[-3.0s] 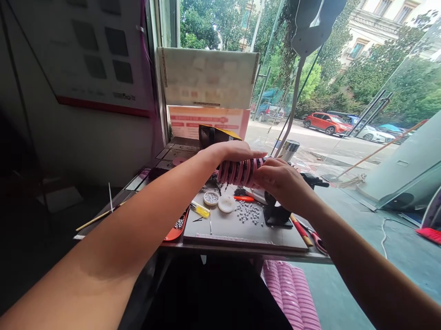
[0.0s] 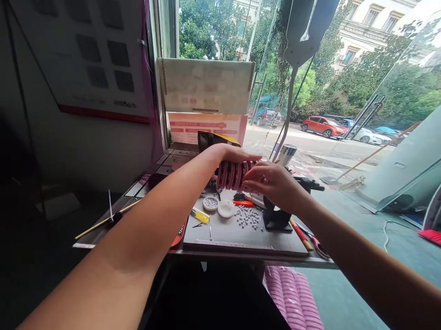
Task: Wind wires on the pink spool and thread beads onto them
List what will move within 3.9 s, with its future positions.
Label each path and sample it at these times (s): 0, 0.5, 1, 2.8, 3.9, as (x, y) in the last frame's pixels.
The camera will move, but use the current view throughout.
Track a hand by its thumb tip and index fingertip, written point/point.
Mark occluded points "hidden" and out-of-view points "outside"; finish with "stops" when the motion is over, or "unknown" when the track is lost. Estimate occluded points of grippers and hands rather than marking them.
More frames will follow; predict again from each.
right hand: (244, 181)/(243, 184) (247, 180)/(245, 184) (247, 183)/(246, 187) (242, 173)/(240, 175) (240, 178)/(238, 182)

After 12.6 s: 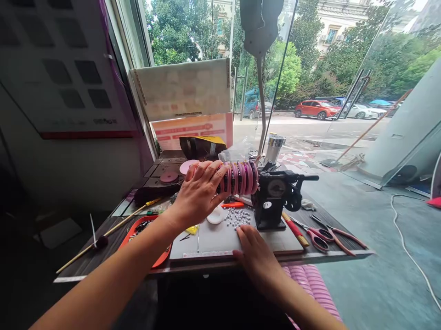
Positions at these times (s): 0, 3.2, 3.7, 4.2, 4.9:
stack of pink spools: (232, 178) (228, 184) (223, 184) stops
black round locking knob: hidden (182, 175) (169, 176) (216, 245) (216, 245)
black winding machine crank: (310, 178) hidden hidden (311, 207) (315, 203)
left hand: (228, 192)/(227, 167) (193, 170)/(190, 173) (178, 171)/(176, 174) (203, 228)/(203, 222) (202, 205)/(187, 175)

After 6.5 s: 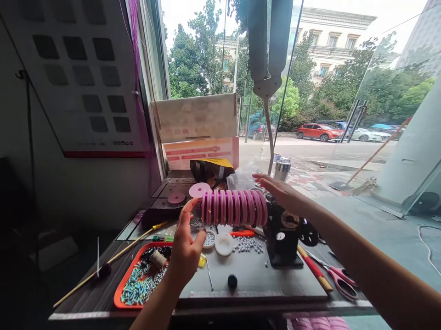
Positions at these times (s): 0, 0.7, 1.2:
right hand: (260, 180)/(249, 182) (252, 209)/(242, 184) (269, 206)/(256, 180)

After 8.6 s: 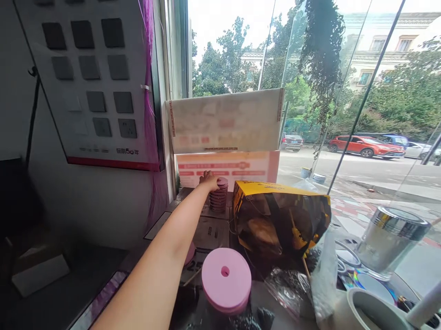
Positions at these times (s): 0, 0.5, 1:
single pink spool: (221, 182) (216, 167) hidden

